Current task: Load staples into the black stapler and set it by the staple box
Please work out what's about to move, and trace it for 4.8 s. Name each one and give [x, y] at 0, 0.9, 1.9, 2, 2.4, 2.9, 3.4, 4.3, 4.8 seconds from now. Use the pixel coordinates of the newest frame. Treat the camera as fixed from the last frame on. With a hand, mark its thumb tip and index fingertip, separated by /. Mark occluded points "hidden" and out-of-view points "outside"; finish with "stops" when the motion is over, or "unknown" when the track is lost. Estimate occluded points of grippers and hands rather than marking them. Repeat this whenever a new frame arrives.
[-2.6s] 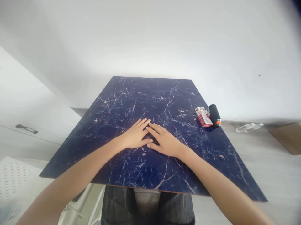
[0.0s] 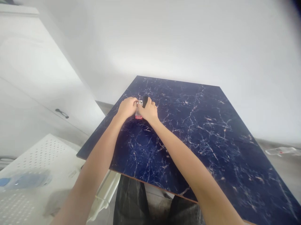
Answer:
black stapler with orange button: [145, 103] [141, 108] [140, 108] [141, 108] [140, 108] [141, 107] [141, 107] [139, 106] [139, 106]
red and white staple box: [139, 112] [129, 111] [129, 111] [129, 111] [129, 111] hidden hidden [127, 110] [128, 119]
red and white staple box: [139, 117] hidden hidden hidden hidden hidden hidden [130, 111] [130, 111]
left hand: [135, 102]/[139, 102] [133, 113]/[138, 106] [133, 113]/[136, 107] [133, 113]/[136, 107] [133, 113]/[136, 108] [136, 115]/[138, 110] [137, 115]/[136, 112] [126, 110]/[126, 104] [131, 124]/[127, 120]
right hand: [139, 105]/[149, 98] [147, 109]/[147, 109] [150, 106]/[149, 104] [151, 106]/[150, 105] [153, 105]/[150, 105] [154, 106]/[153, 100] [148, 111]/[146, 100] [179, 136]/[173, 128] [178, 136]/[172, 131]

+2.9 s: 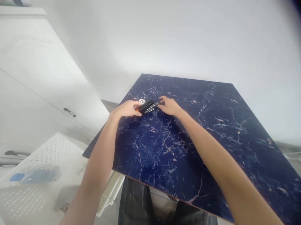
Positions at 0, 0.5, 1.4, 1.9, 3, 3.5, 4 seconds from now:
red and white staple box: hidden hidden [132, 110] [132, 120] [136, 118] stops
left hand: [141, 116]/[143, 110] [142, 115]/[141, 112] [131, 111]/[131, 104] [136, 125]/[132, 121] [185, 149]/[189, 135] stops
right hand: [160, 106]/[159, 100] [154, 111]/[151, 100] [187, 139]/[181, 130] [186, 139]/[180, 133] [180, 155]/[183, 128] stops

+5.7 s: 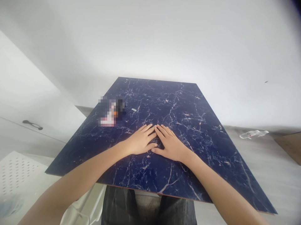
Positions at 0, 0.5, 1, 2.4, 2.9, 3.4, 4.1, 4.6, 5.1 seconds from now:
black stapler with orange button: [119, 109] [119, 109] [119, 109] [122, 113] [122, 113] [123, 113] [151, 133] [154, 133] [151, 131]
red and white staple box: [108, 122] [108, 122] [108, 122] [106, 123] [113, 125] [120, 126] [144, 144] stops
red and white staple box: [110, 115] [110, 115] [110, 115] [109, 115] hidden hidden hidden hidden [129, 143]
small white box with picture: [113, 106] [113, 106] [113, 106] [113, 106] [117, 107] [119, 107] [152, 126] [154, 124] [154, 124]
silver strip of staples: [134, 109] [134, 109] [134, 109] hidden hidden hidden [155, 141] [158, 145] [158, 145]

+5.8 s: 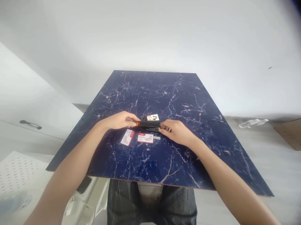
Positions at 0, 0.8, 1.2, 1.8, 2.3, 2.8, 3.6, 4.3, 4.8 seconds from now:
silver strip of staples: [157, 137] [156, 137] [157, 132] [158, 135] [160, 127] [160, 124] [160, 126] [162, 126] [160, 124]
left hand: [137, 125]/[141, 123] [140, 128]/[142, 124] [139, 128]/[142, 124] [139, 128]/[140, 124] [138, 128]/[140, 124] [138, 128]/[141, 124] [138, 128]/[140, 124] [138, 128]/[140, 124] [148, 126]/[153, 120]
right hand: [161, 130]/[161, 130] [157, 136]/[158, 138] [161, 131]/[158, 133] [163, 135]/[160, 137] [164, 127]/[162, 128] [166, 125]/[163, 126] [164, 127]/[161, 126] [164, 127]/[162, 126] [162, 125]/[163, 123]

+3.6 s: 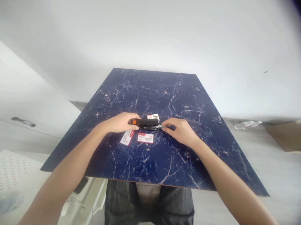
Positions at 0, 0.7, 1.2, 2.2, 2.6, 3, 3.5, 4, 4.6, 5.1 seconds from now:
black stapler with orange button: [145, 124] [145, 124] [147, 124] [147, 124] [148, 124] [145, 124] [146, 123] [163, 128] stops
red and white staple box: [145, 137] [145, 137] [145, 137] [145, 137] [145, 137] [145, 137] [145, 137] [147, 150] [154, 139] [154, 138]
red and white staple box: [127, 137] [127, 137] [127, 137] [127, 137] [127, 137] [127, 137] [127, 137] [127, 137] [127, 137] [136, 134]
left hand: [139, 127]/[140, 124] [139, 128]/[140, 124] [149, 126]/[154, 120] [147, 122]/[148, 120] [146, 125]/[148, 120] [136, 129]/[139, 125] [137, 128]/[138, 125] [153, 144]/[158, 131] [156, 146]/[158, 133] [135, 142]/[143, 127]
right hand: [165, 127]/[162, 126] [164, 128]/[162, 126] [163, 125]/[164, 123] [166, 127]/[162, 128] [165, 127]/[162, 128] [173, 124]/[169, 123] [162, 134]/[160, 124] [161, 128]/[164, 113] [162, 128]/[161, 120] [161, 128]/[161, 121]

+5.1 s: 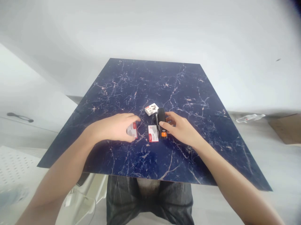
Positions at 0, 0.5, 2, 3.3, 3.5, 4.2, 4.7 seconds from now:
black stapler with orange button: [162, 124] [162, 123] [162, 122] [194, 107] [208, 105] [221, 106] [222, 98]
red and white staple box: [132, 130] [155, 135] [155, 128] [195, 113] [209, 112] [227, 112] hidden
small white box with picture: [151, 109] [151, 109] [152, 114] [185, 101] [197, 101] [211, 101] [204, 101]
left hand: [134, 137]/[142, 122] [155, 142]/[159, 132] [152, 137]/[157, 112] [189, 123]/[190, 104] [203, 121]/[202, 106] [216, 116]/[208, 97] [176, 112]/[177, 105]
right hand: [162, 123]/[161, 115] [162, 122]/[161, 116] [161, 122]/[161, 120] [197, 105]/[197, 99] [211, 102]/[211, 98] [231, 94]/[232, 93] [202, 104]/[203, 99]

